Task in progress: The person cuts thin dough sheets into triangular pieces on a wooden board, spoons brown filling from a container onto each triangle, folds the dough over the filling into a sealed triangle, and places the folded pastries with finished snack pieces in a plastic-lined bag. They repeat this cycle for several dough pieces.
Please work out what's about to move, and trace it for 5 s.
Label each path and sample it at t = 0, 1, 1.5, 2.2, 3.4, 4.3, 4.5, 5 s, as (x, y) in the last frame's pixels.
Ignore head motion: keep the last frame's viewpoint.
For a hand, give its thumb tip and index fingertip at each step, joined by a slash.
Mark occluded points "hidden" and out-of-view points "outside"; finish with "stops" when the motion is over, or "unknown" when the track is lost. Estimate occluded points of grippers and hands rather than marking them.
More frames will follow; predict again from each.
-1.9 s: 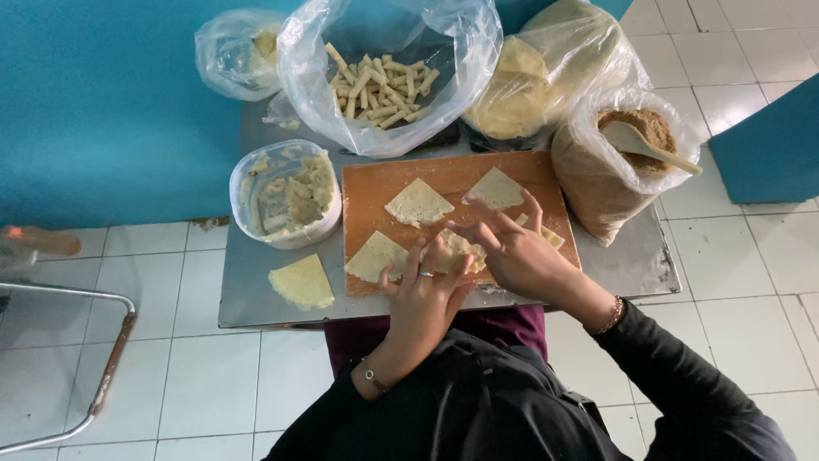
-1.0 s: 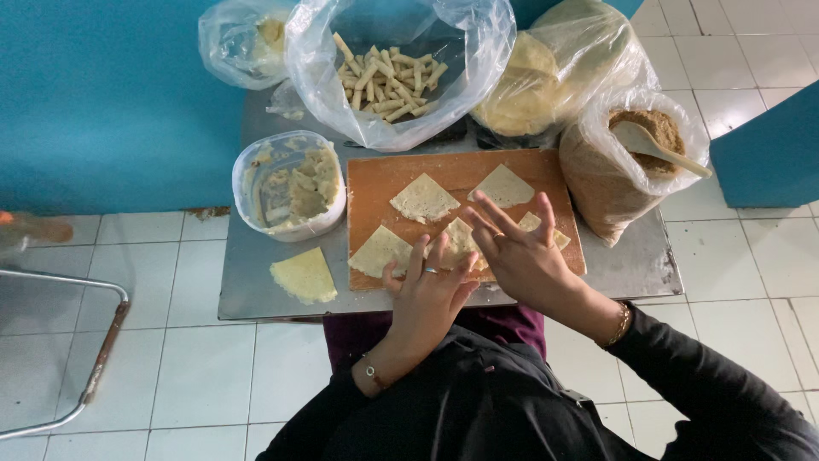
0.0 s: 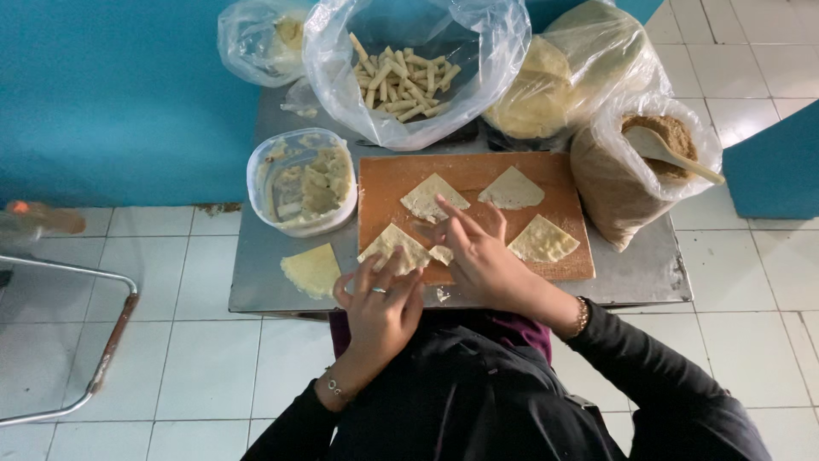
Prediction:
left hand: (420, 289)/(419, 271) (408, 276)/(408, 255) (412, 284)/(411, 261) (419, 284)/(414, 255) (413, 285)/(407, 263) outside (9, 203)/(31, 183) outside/(9, 79)
right hand: (455, 258)/(423, 220) (434, 251)/(418, 233) (416, 273)/(393, 231) (429, 260)/(394, 234) (414, 262)/(402, 244) outside (769, 258)/(749, 261) (805, 115)/(780, 104)

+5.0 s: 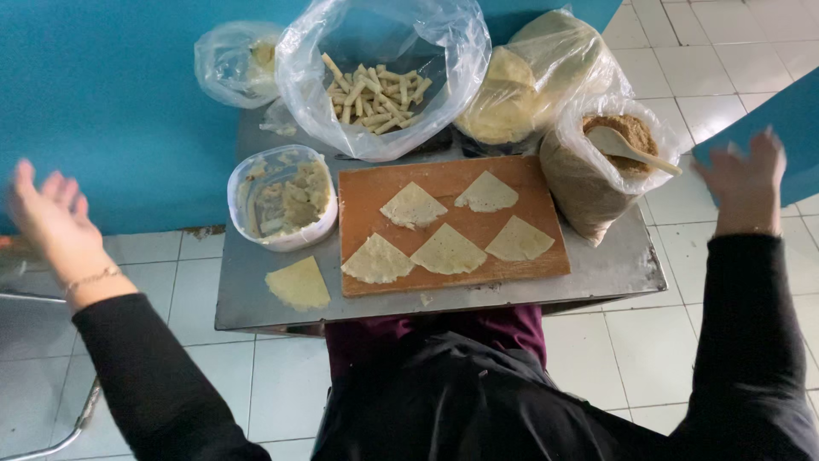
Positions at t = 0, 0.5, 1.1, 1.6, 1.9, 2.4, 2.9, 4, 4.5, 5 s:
cream plastic spoon: (627, 150) (626, 146) (625, 144) (620, 140) (645, 146) (652, 147) (653, 146) (543, 232) stops
left hand: outside (386, 254)/(394, 234) (421, 277)/(429, 267) (424, 283)/(430, 271) (420, 280)/(427, 269) (414, 285)/(424, 274) (406, 284)/(416, 273) (491, 261)/(504, 235) (495, 258)/(506, 237) (493, 263)/(501, 245)
right hand: (760, 108)/(737, 99) (575, 161)/(575, 136) (673, 164)/(674, 172) (661, 136)/(648, 154) (698, 143)/(676, 155) (711, 147)/(691, 147) (718, 147)/(694, 153) (583, 233)/(574, 232) (579, 236)/(575, 240) (592, 233)/(584, 236)

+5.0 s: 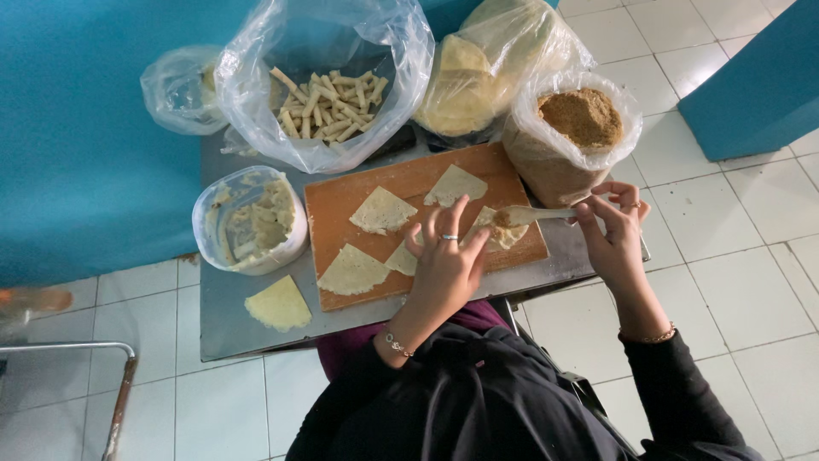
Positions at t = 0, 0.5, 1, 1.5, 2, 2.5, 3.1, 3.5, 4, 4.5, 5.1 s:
cream plastic spoon: (532, 214) (470, 241) (459, 246) (459, 246) (459, 245) (617, 131) (607, 125) (627, 119) (571, 164) (444, 228) (393, 253)
left hand: (482, 252)/(487, 234) (396, 269)/(420, 255) (403, 269)/(449, 253) (401, 270)/(436, 256) (408, 272)/(428, 250) (414, 262)/(416, 255) (420, 259)/(416, 257) (417, 259)/(414, 256) (398, 263)/(402, 254) (374, 270)/(381, 253) (355, 290)/(366, 268)
right hand: (577, 209)/(570, 213) (509, 238)/(508, 236) (493, 252)/(493, 248) (491, 253)/(493, 248) (494, 254)/(495, 248) (667, 171)/(665, 188) (651, 131)/(642, 147) (692, 125)/(672, 147) (641, 155)/(623, 165) (488, 210)/(483, 218) (425, 242)/(425, 237)

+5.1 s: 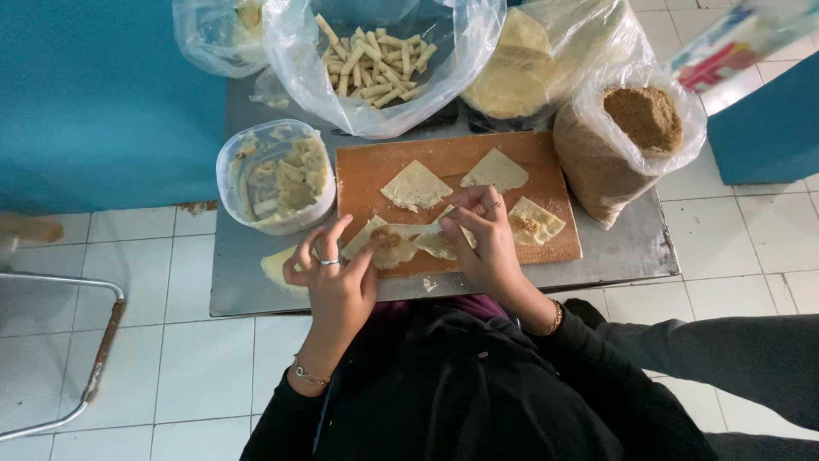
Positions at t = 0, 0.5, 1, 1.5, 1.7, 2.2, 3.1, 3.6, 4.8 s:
cream plastic spoon: (409, 232) (409, 228) (409, 231) (408, 228) (410, 225) (463, 184) (444, 169) (523, 159) (531, 161)
left hand: (364, 264)/(379, 243) (361, 263)/(373, 244) (362, 262)/(374, 244) (360, 265)/(375, 243) (362, 262)/(376, 241) (399, 231)/(416, 208) (394, 211)/(426, 181) (459, 188)/(486, 168) (486, 193)/(492, 177)
right hand: (444, 226)/(444, 221) (442, 223)/(442, 222) (441, 226)/(442, 224) (439, 224)/(441, 225) (448, 219)/(448, 217) (508, 177)/(503, 177) (478, 163)/(477, 166) (568, 155)/(564, 157) (566, 164)/(568, 155)

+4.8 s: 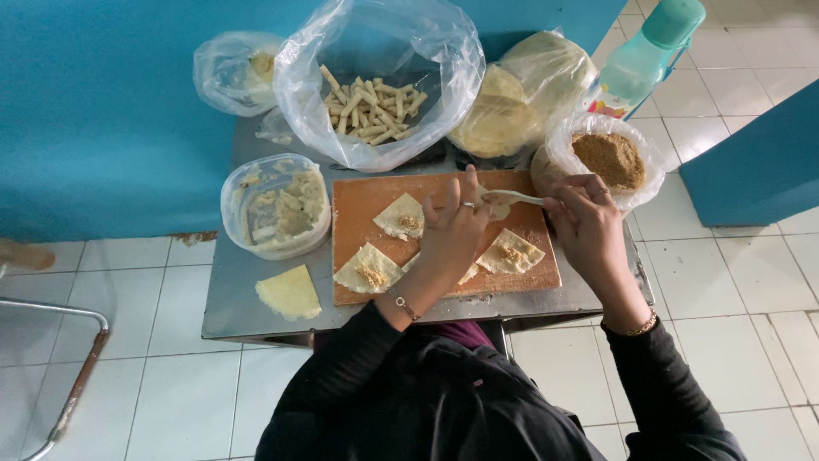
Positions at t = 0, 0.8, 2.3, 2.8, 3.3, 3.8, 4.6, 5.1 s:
cream plastic spoon: (514, 196) (623, 167) (612, 165) stops
triangular dough wrapper: (463, 270) (463, 270) (444, 262) (440, 253) stops
left hand: (474, 226)/(480, 212) (469, 203)/(475, 203) (438, 267)/(434, 260) (436, 273)/(440, 254) (438, 284)/(435, 267) (441, 273)/(432, 269) (433, 274)/(437, 262) (441, 278)/(435, 269)
right hand: (547, 200)/(548, 191) (664, 172)/(665, 174) (463, 272)/(471, 237) (451, 279)/(454, 245) (454, 295)/(453, 255) (456, 281)/(452, 251) (452, 267)/(449, 260) (475, 286)/(464, 250)

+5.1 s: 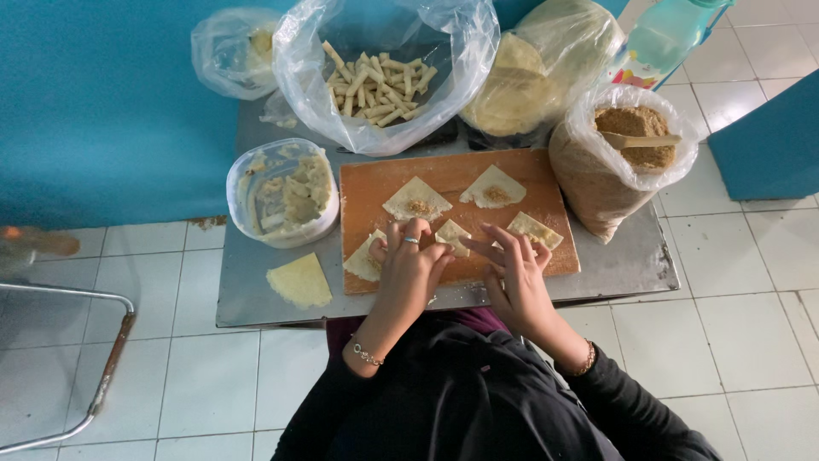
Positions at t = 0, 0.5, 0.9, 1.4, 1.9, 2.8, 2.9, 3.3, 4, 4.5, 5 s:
left hand: (454, 262)/(447, 253) (454, 257)/(449, 251) (454, 259)/(452, 251) (454, 252)/(449, 247) (456, 257)/(445, 247) (454, 248)/(450, 240) (455, 247)/(448, 240) (445, 251)/(445, 247) (441, 252)/(446, 241) (446, 244)/(449, 234) (445, 235)/(445, 224)
right hand: (489, 270)/(477, 234) (499, 271)/(467, 240) (485, 264)/(484, 242) (462, 258)/(471, 245) (469, 254)/(472, 246) (469, 248)/(468, 244) (468, 249)/(466, 244) (468, 250)/(466, 245) (467, 253)/(464, 243) (461, 242)/(460, 237) (458, 243)/(457, 229)

